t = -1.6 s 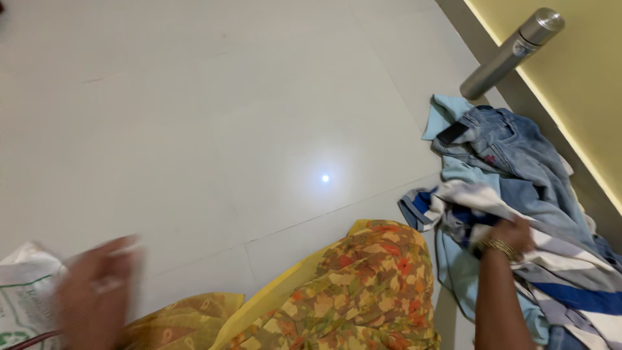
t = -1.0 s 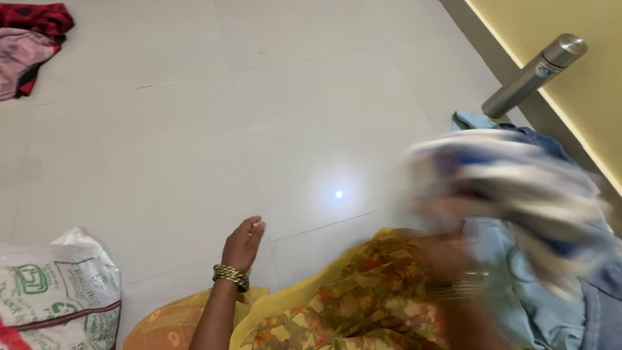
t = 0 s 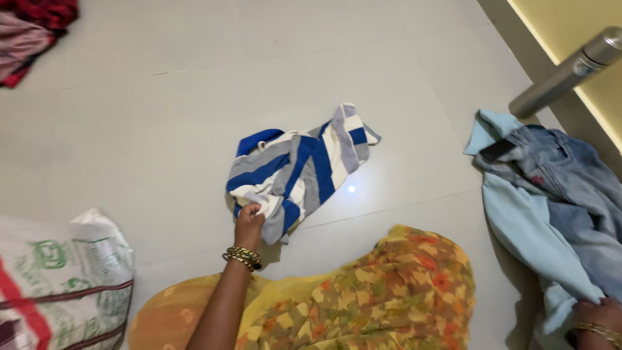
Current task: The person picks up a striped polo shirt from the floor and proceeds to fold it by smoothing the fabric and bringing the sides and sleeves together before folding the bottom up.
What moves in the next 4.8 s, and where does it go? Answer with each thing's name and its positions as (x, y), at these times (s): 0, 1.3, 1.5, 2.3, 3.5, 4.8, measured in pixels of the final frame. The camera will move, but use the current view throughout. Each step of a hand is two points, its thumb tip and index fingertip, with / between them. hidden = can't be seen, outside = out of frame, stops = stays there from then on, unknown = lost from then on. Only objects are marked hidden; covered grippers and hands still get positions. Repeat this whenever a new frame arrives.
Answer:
blue, white and gray striped polo shirt: (296, 173) (296, 204) (299, 207) (302, 208) (302, 190) (300, 191)
light blue shirt: (530, 233) (494, 219) stops
left hand: (263, 215)/(261, 207) (224, 189)/(215, 175) (242, 209)/(228, 192) (194, 203)/(193, 200) (222, 217)/(214, 200) (155, 217)/(136, 214)
right hand: (575, 292)/(595, 298) (378, 166)/(379, 152) (348, 198)/(348, 182) (392, 181)/(395, 182) (376, 196)/(388, 173) (399, 200)/(407, 194)

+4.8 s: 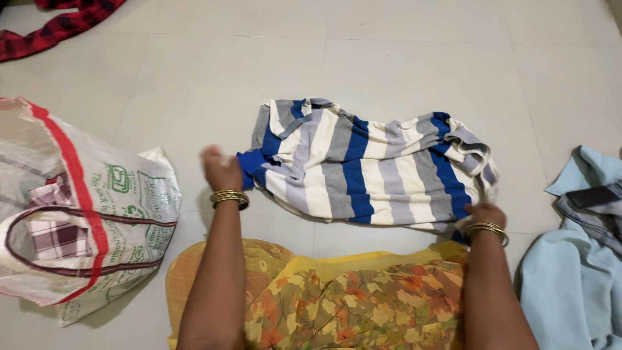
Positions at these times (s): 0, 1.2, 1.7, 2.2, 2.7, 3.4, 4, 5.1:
blue, white and gray striped polo shirt: (367, 170) (371, 161) (379, 194) (395, 218) (356, 285) (365, 155) (363, 150) (368, 171)
left hand: (232, 158)/(218, 150) (291, 161)/(291, 162) (281, 197)/(300, 192) (208, 201)/(228, 178) (211, 245)/(219, 215) (297, 167)/(289, 150) (277, 194)/(276, 163) (261, 182)/(251, 173)
right hand: (465, 208)/(475, 205) (496, 201)/(490, 203) (527, 254)/(507, 243) outside/(590, 262) outside/(617, 240) (443, 181)/(452, 165) (430, 223)/(441, 204) (431, 230)/(441, 226)

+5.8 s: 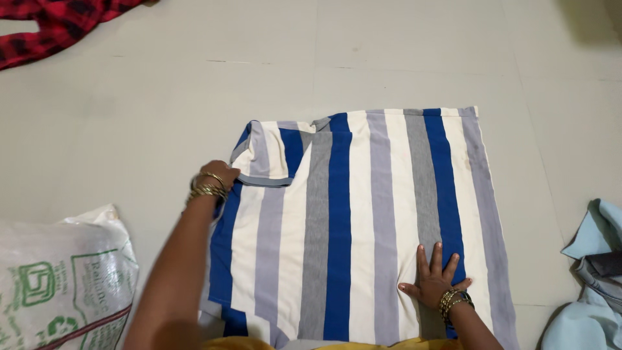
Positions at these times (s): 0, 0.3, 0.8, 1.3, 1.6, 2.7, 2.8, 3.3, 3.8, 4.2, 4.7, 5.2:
blue, white and gray striped polo shirt: (355, 228) (354, 227) (349, 223) (348, 221) (347, 222) (342, 208) (339, 202) (347, 231) (347, 231) (347, 231) (347, 231) (350, 237)
left hand: (235, 172)/(228, 180) (207, 103)/(218, 103) (243, 169)/(238, 155) (213, 161)/(212, 156) (227, 188)/(232, 182) (300, 128)/(298, 124) (305, 131)/(299, 113) (262, 221)/(247, 196) (254, 289)/(240, 257) (263, 342)/(257, 320) (192, 286)/(185, 270) (214, 235)/(206, 232)
right hand: (398, 285)/(421, 250) (400, 289)/(422, 252) (399, 291)/(422, 253) (400, 289)/(421, 252) (400, 290)/(421, 251) (391, 299)/(413, 250) (391, 297)/(413, 249) (395, 294)/(419, 242) (469, 310)/(510, 290) (435, 319)/(445, 299) (444, 314)/(475, 277) (421, 320)/(458, 277)

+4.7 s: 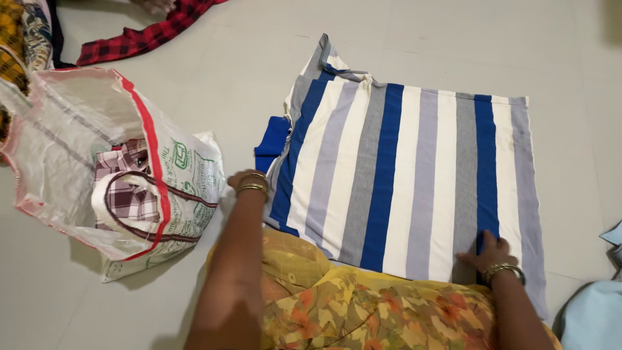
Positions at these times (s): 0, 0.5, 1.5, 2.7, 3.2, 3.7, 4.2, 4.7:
left hand: (264, 194)/(259, 185) (281, 165)/(274, 163) (268, 152)/(267, 150) (268, 161)/(261, 163) (284, 200)/(279, 192) (250, 208)/(243, 207) (252, 181)/(249, 181) (250, 186)/(244, 186)
right hand: (459, 257)/(489, 232) (438, 266)/(474, 236) (439, 271)/(474, 238) (440, 269)/(476, 236) (439, 264)/(476, 232) (442, 266)/(479, 234) (444, 272)/(483, 236) (449, 275)/(485, 241)

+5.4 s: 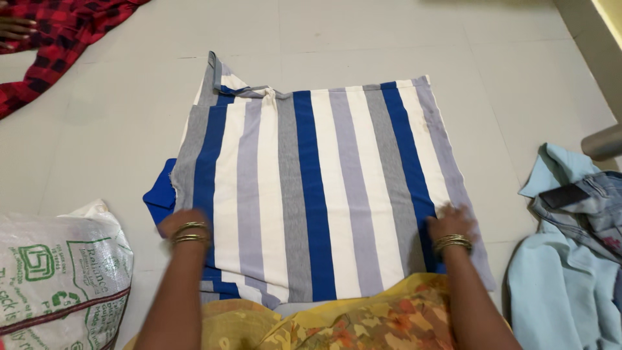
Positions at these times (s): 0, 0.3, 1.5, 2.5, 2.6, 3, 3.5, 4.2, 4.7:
left hand: (209, 220)/(204, 219) (325, 212)/(319, 190) (240, 143)/(234, 132) (257, 184)/(243, 163) (234, 185)/(215, 167) (273, 235)/(260, 208) (263, 289)/(255, 275) (226, 297)/(218, 290) (220, 301)/(212, 295)
right hand: (419, 219)/(437, 204) (324, 221)/(326, 197) (371, 169)/(369, 164) (367, 181)/(376, 160) (398, 188)/(411, 170) (398, 234)/(407, 206) (422, 266)/(430, 248) (469, 265)/(484, 262) (473, 264)/(485, 264)

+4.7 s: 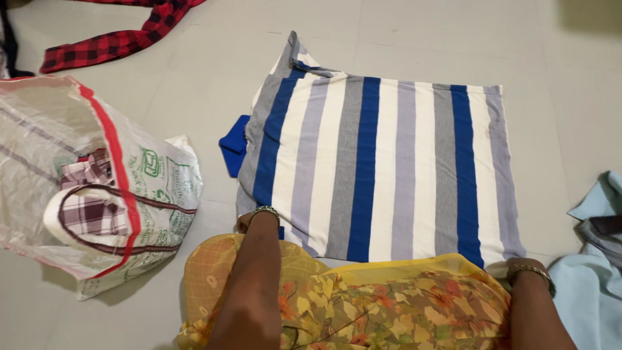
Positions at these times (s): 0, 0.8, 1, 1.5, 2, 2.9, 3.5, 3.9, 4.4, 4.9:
blue, white and gray striped polo shirt: (374, 169) (373, 172) (372, 169) (373, 162) (366, 152) (363, 151) (363, 153) (360, 151) (370, 162) (364, 166)
left hand: (264, 239)/(257, 235) (263, 237)/(248, 234) (262, 235)/(249, 230) (264, 182)/(258, 182) (244, 160)/(248, 156) (274, 179)/(250, 160) (259, 165)/(256, 165) (245, 158)/(244, 163) (205, 215)/(212, 214) (202, 196)/(208, 192)
right hand: (502, 259)/(514, 263) (508, 259)/(515, 266) (510, 256)/(515, 264) (528, 238)/(534, 231) (520, 215)/(518, 208) (500, 206)/(509, 203) (495, 205)/(505, 205) (514, 200)/(523, 201) (570, 263)/(578, 255) (558, 264)/(554, 256)

